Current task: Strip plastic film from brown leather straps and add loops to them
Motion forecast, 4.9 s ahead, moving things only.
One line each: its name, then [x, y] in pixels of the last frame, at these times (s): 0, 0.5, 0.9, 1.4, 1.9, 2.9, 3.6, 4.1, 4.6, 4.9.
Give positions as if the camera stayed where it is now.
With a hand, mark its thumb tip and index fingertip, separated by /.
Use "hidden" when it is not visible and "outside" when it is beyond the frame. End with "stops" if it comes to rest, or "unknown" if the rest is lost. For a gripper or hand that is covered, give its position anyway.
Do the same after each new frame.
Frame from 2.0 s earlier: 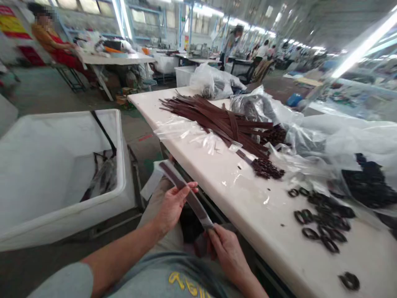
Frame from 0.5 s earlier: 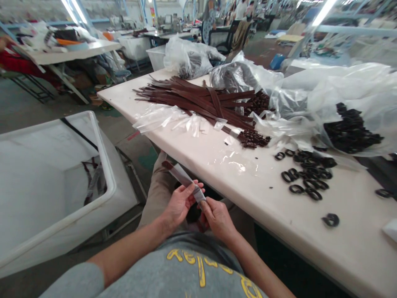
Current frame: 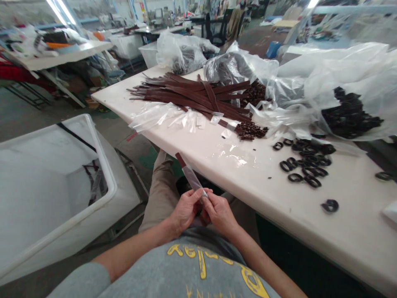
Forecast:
brown leather strap: [198, 189] [199, 190] [198, 191] [202, 199] [208, 204] [212, 202] [220, 213] [226, 224] [229, 214] [232, 213]
clear plastic film sleeve: [194, 181] [200, 190] [203, 196] [210, 207] [223, 222] [220, 212] [236, 216] [247, 233] hidden hidden
left hand: [202, 188]/[207, 189] [205, 190]/[207, 187] [184, 173]/[188, 170] [187, 178]/[190, 179] [195, 181]/[196, 182] [210, 201]/[210, 191] [205, 214]/[207, 212] [209, 220]/[211, 222] [228, 209]/[226, 221] [231, 213]/[226, 220]
right hand: [201, 195]/[203, 209] [204, 197]/[205, 207] [210, 208]/[207, 201] [220, 219]/[224, 225] [244, 241]/[247, 251] [215, 211]/[216, 220] [239, 219]/[230, 214] [245, 236]/[240, 233] [227, 213]/[225, 210] [231, 214]/[229, 215]

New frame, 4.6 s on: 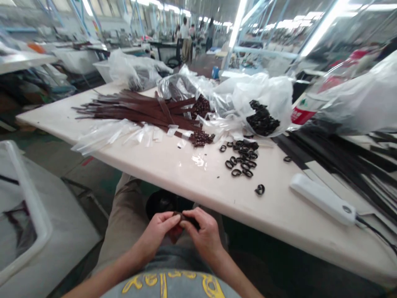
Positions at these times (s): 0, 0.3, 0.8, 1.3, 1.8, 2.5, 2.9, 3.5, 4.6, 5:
brown leather strap: [185, 218] [187, 216] [200, 203] [214, 206] [212, 189] [184, 198] [182, 194] [183, 199] [164, 209] [164, 209]
small brown leather loop: hidden hidden hidden hidden [185, 157] [177, 188] [178, 189] [177, 195] [170, 213] [163, 209]
left hand: [182, 214]/[183, 226] [186, 216]/[183, 225] [196, 196]/[198, 194] [196, 143]/[198, 142] [188, 155]/[182, 156] [175, 192]/[176, 184] [176, 193]/[175, 187] [176, 195]/[176, 191] [166, 214]/[169, 206] [161, 210]/[164, 205]
right hand: [184, 217]/[182, 215] [186, 217]/[186, 220] [205, 208]/[204, 211] [214, 208]/[213, 212] [211, 189]/[210, 193] [183, 199]/[187, 205] [183, 197]/[184, 202] [180, 201]/[179, 201] [167, 217]/[171, 225] [175, 224]/[179, 229]

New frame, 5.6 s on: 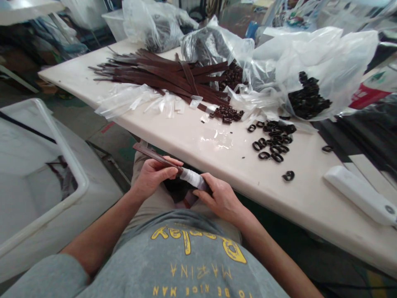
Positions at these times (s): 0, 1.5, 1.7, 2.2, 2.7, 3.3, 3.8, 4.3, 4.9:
brown leather strap: [180, 172] [210, 207] [212, 201] [211, 193] [215, 183] [245, 176] [247, 175] [225, 169] [208, 181]
clear plastic film sleeve: [194, 179] [232, 214] [231, 211] hidden hidden hidden hidden hidden hidden
small brown leather loop: [180, 172] [189, 202] hidden hidden hidden hidden hidden hidden hidden
small brown leather loop: hidden hidden hidden hidden hidden [215, 114] [212, 113] [211, 159] [201, 175]
left hand: [177, 171]/[180, 165] [170, 204]/[171, 204] [172, 191]/[167, 193] [209, 196]/[208, 203] [213, 183]/[206, 185] [211, 116]/[212, 117] [215, 113]/[211, 117] [211, 157]/[211, 155] [199, 174]/[200, 169]
right hand: [196, 191]/[196, 185] [261, 217]/[255, 212] [251, 219]/[245, 222] [202, 195]/[202, 187] [214, 184]/[211, 182] [244, 174]/[242, 179] [245, 173]/[243, 178] [225, 170]/[224, 175] [204, 185]/[203, 181]

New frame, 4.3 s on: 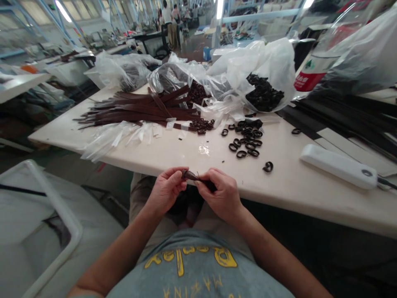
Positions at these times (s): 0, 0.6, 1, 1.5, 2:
brown leather strap: [200, 180] [188, 195] [183, 198] [182, 200] [175, 201]
small brown leather loop: [184, 174] [179, 192] [175, 195] [172, 194] [184, 205]
left hand: [182, 173]/[185, 169] [176, 191]/[178, 186] [175, 196]/[177, 190] [170, 195]/[172, 190] [185, 210]/[185, 203]
right hand: [199, 180]/[200, 185] [185, 201]/[185, 196] [184, 205]/[191, 210] [189, 212]/[196, 213] [185, 214]/[191, 217]

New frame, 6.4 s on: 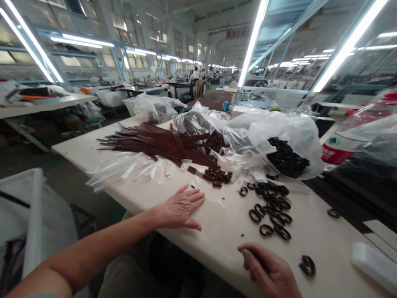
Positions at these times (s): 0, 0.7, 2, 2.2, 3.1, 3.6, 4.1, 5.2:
brown leather strap: [180, 145] [174, 141] outside outside outside outside outside outside
clear plastic film sleeve: hidden hidden hidden hidden [246, 177] [238, 225] [238, 255] [247, 238]
left hand: [202, 235]/[209, 203] [182, 196]/[189, 195] [196, 269]/[214, 281] outside [248, 186]/[244, 186] [228, 247]/[226, 244] outside/[216, 292] [255, 270]/[243, 267]
right hand: [243, 251]/[238, 254] [178, 153]/[182, 151] unknown

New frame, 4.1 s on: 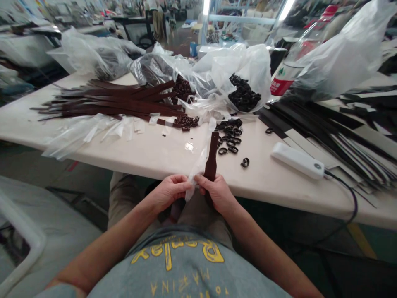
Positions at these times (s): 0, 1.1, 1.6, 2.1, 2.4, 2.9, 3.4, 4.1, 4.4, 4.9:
brown leather strap: [210, 174] [241, 184] [220, 201] [221, 194] [206, 188] [199, 182] [140, 208] [140, 209] [145, 203] [140, 207]
clear plastic film sleeve: [198, 164] [205, 152] [207, 149] [215, 158] [194, 143] [191, 159] [114, 199] [125, 197] [131, 193] [131, 194]
left hand: [193, 185]/[186, 188] [208, 166]/[203, 170] [209, 145]/[205, 153] [221, 172]/[218, 176] [203, 156]/[204, 160] [191, 149]/[197, 151] [118, 198]/[126, 194] [120, 196]/[131, 192] [130, 194]/[140, 191] [125, 196]/[136, 192]
right hand: [195, 176]/[200, 185] [232, 180]/[221, 188] [211, 198]/[213, 218] [210, 186]/[207, 205] [211, 206]/[203, 211] [204, 200]/[199, 211] [161, 214]/[167, 225] [144, 213]/[154, 222] [149, 210]/[158, 218] [157, 210]/[162, 219]

